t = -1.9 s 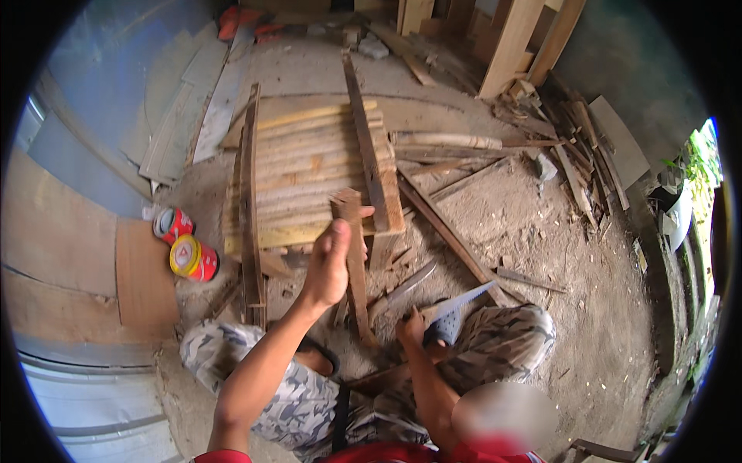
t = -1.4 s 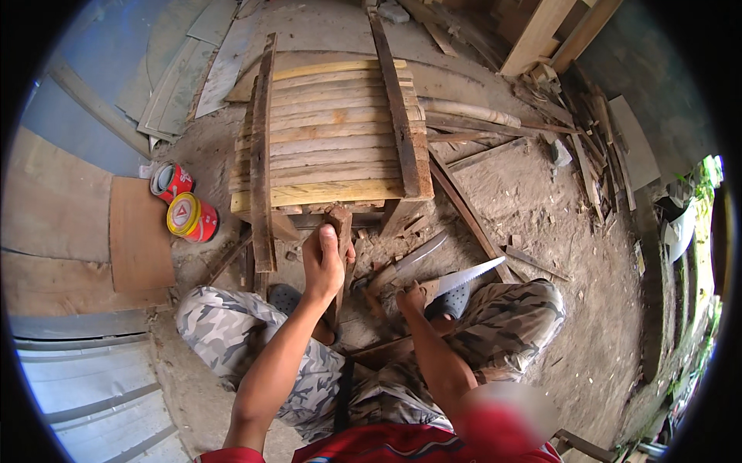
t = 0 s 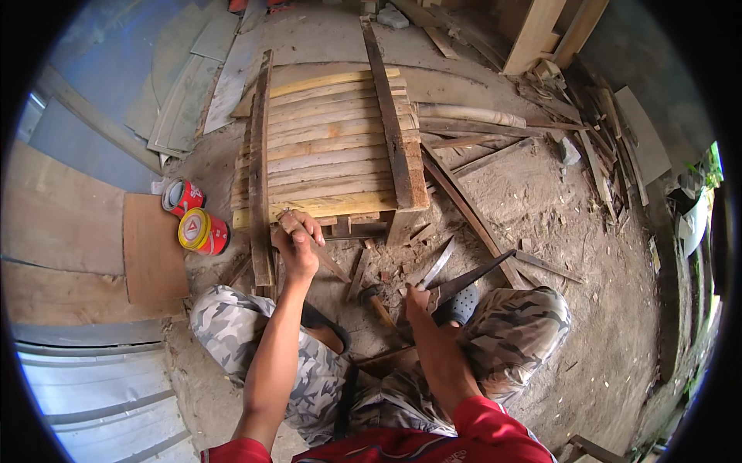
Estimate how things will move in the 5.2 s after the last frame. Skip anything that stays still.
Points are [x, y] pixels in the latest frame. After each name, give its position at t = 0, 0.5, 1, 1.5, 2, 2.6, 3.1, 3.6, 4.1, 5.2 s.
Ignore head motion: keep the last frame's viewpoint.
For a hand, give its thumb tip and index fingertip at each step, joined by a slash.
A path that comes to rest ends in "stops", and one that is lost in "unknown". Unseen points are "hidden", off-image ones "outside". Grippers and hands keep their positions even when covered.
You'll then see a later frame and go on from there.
short wooden plank: [319, 251] [314, 244] [334, 229] [323, 232] [343, 234] [353, 242] [347, 251] [355, 246] [332, 221] [336, 220]
machete: [434, 270] [447, 263] [219, 251] [128, 272] [102, 282] [196, 231] [218, 250] [195, 225] [236, 222] [242, 213]
left hand: [298, 239]/[306, 235] [283, 233]/[316, 229] [307, 203]/[343, 223] [305, 196]/[337, 225] [320, 206]/[341, 229] [335, 215]/[358, 230] [334, 217]/[354, 242] [336, 210]/[360, 234] [305, 189]/[339, 218] [309, 190]/[342, 214]
right hand: [405, 283]/[418, 290] [429, 271]/[432, 272] [391, 262]/[394, 252] [374, 276]/[380, 261] [376, 305]/[380, 278] [418, 267]/[411, 237] [417, 266]/[413, 240] [411, 263]/[412, 234] [388, 266]/[392, 234] [346, 265]/[350, 216]

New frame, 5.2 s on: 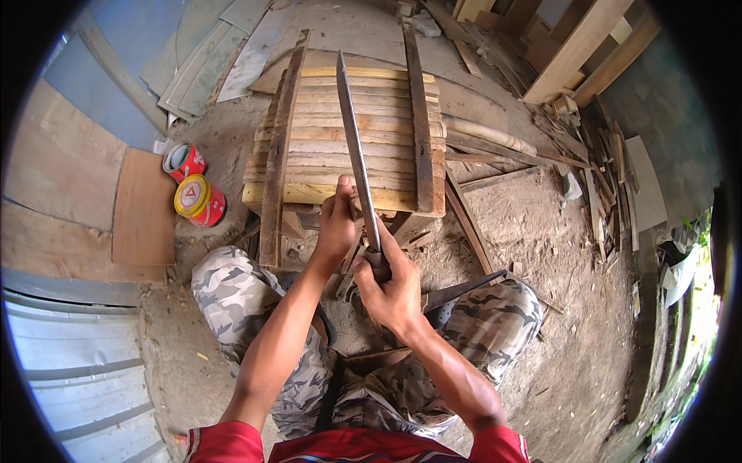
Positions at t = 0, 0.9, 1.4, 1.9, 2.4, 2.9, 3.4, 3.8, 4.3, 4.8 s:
short wooden plank: [356, 214] [357, 213] [354, 215] [363, 246] [352, 230] [352, 245] [353, 247] [355, 248] hidden hidden
machete: [362, 182] [364, 180] [361, 178] [368, 203] [354, 192] [365, 192] [349, 142] [363, 199] [347, 210] [351, 207]
left hand: [336, 179]/[362, 210] [337, 178]/[364, 214] [336, 182]/[363, 216] [366, 238]/[358, 224] [335, 209]/[354, 216] [334, 224]/[331, 235] [449, 210]/[452, 148] [354, 268]/[364, 261] [342, 262]/[362, 261] [335, 274]/[367, 275]
right hand: [363, 261]/[376, 213] [364, 260]/[376, 215] [363, 263]/[379, 215] [363, 291]/[380, 244] [360, 282]/[378, 227] [361, 282]/[389, 230] [357, 281]/[372, 250] [351, 285]/[382, 231] [354, 291]/[364, 237] [355, 295]/[367, 237]

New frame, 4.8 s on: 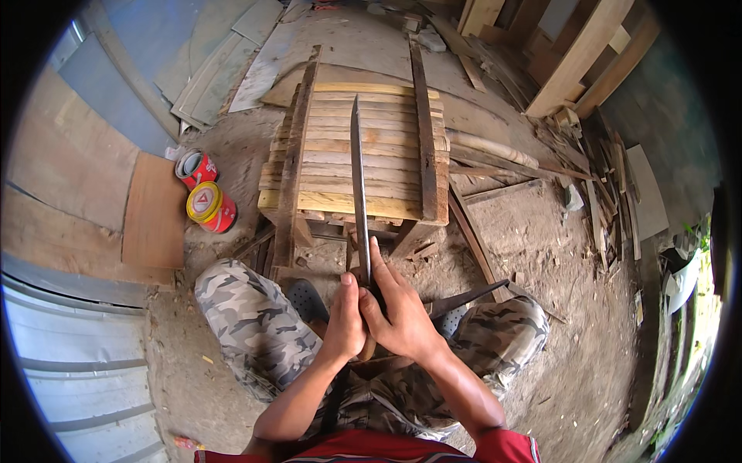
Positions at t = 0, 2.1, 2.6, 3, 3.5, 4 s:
short wooden plank: hidden [352, 279] [361, 266] [361, 266] [361, 266] [366, 270]
machete: [361, 214] [390, 281] [378, 250] [400, 276] [410, 272] [401, 270]
claw hammer: hidden [372, 316] [372, 316] [375, 318] [385, 309] [432, 270]
left hand: [345, 276]/[375, 278] [345, 354]/[325, 330] [343, 323]/[318, 309] [365, 348]/[335, 332] [374, 344]/[349, 328] [362, 347]/[336, 327]
right hand: [363, 295]/[376, 241] [363, 305]/[383, 280] [378, 320]/[389, 317] [371, 335]/[380, 324] [398, 301]/[397, 308] [390, 294]/[418, 294]

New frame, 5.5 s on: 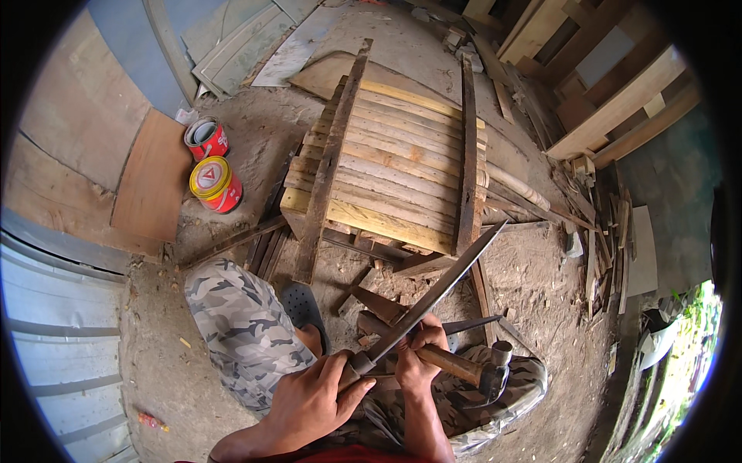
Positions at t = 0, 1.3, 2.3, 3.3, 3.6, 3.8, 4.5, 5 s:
machete: [417, 311] [419, 306] [406, 287] [405, 288] [404, 282] [412, 284] [412, 282] [422, 283]
claw hammer: [446, 361] [483, 346] [466, 352] [512, 376] [507, 361] [460, 354] [506, 365] [495, 358]
left hand: [373, 385]/[346, 359] [372, 381]/[347, 358] [362, 370]/[336, 346] [364, 366]/[338, 351] [365, 361]/[338, 346] [372, 363]/[345, 350] [376, 354]/[348, 348] [380, 356]/[353, 347]
right hand: [392, 331]/[412, 344] [456, 352]/[457, 342] [442, 362]/[454, 344] [466, 362]/[473, 343] [476, 351]/[479, 337] [444, 358]/[460, 354] [452, 349]/[463, 343] [448, 351]/[466, 345]

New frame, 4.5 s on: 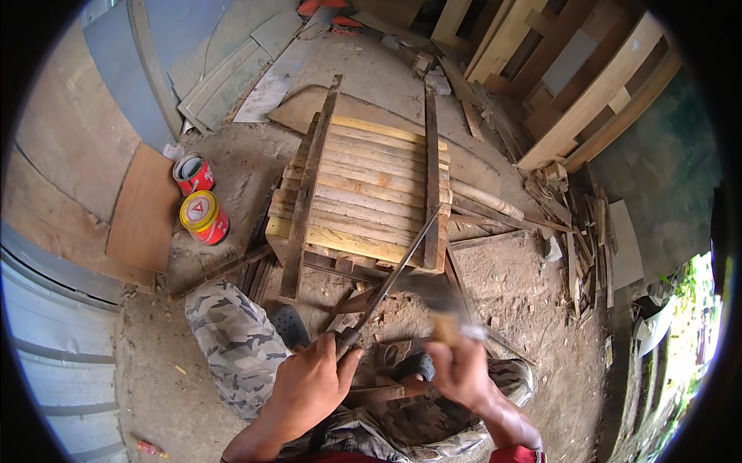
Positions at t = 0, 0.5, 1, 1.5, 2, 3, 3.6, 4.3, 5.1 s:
short wooden plank: [357, 304] [357, 304] [357, 304] [357, 304] [357, 304] [357, 304] [357, 304] [389, 291] [397, 295]
machete: [383, 291] [392, 291] [376, 286] [378, 272] [356, 261] [352, 272] [345, 283] [366, 284] [365, 223]
claw hammer: [445, 330] [431, 329] [484, 317] [410, 322] [432, 300] [439, 304] [422, 284] [421, 297] [440, 287]
left hand: [357, 356]/[332, 352] [361, 358]/[335, 352] [346, 348]/[324, 344] [341, 339]/[318, 336] [328, 321]/[306, 319] [321, 331]/[300, 329] [319, 336]/[297, 340] [345, 344]/[339, 347] [361, 271]/[343, 254]
right hand: [424, 345]/[435, 341] [421, 349]/[440, 344] [456, 331]/[452, 336] [400, 342]/[420, 341] [419, 324]/[430, 325] [401, 327]/[420, 322] [407, 311]/[425, 314] [380, 306]/[400, 307] [406, 295]/[416, 290]

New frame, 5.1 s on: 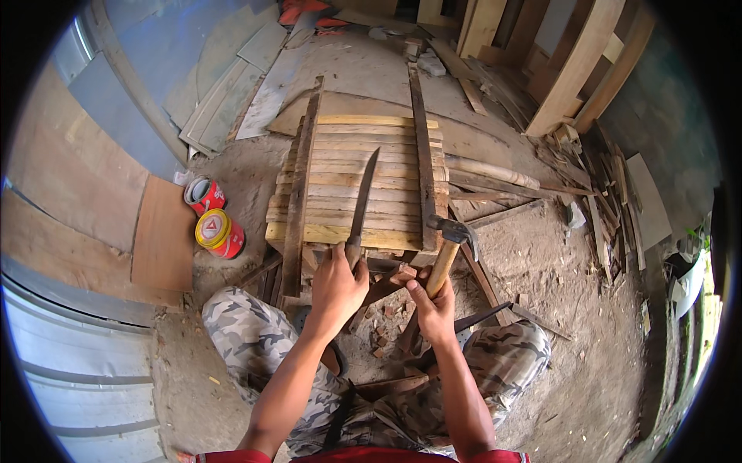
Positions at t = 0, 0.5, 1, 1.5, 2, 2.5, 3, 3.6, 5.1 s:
short wooden plank: [398, 281] [393, 283] [346, 301] [320, 307] [316, 324] [322, 298] [336, 292] [341, 298] [333, 317]
machete: [359, 214] [357, 215] [357, 215] [357, 215] [357, 221] [394, 261] [355, 241] [347, 237] [305, 289]
claw hammer: [441, 269] [430, 266] [404, 253] [390, 218] [389, 237] stops
left hand: [363, 262]/[344, 247] [393, 293]/[395, 266] [354, 309]/[342, 293] [328, 318]/[317, 294] [306, 337]/[307, 321] [315, 296]/[314, 284] [323, 291]/[323, 278] [341, 308]/[338, 300] [322, 325]/[316, 305]
right hand: [410, 281]/[421, 275] [399, 279]/[406, 274] [395, 276]/[405, 257] [383, 230]/[396, 205] [342, 248]/[382, 218] [375, 324]/[396, 305] [332, 306]/[348, 291] [338, 307]/[353, 294] [341, 361]/[346, 325]

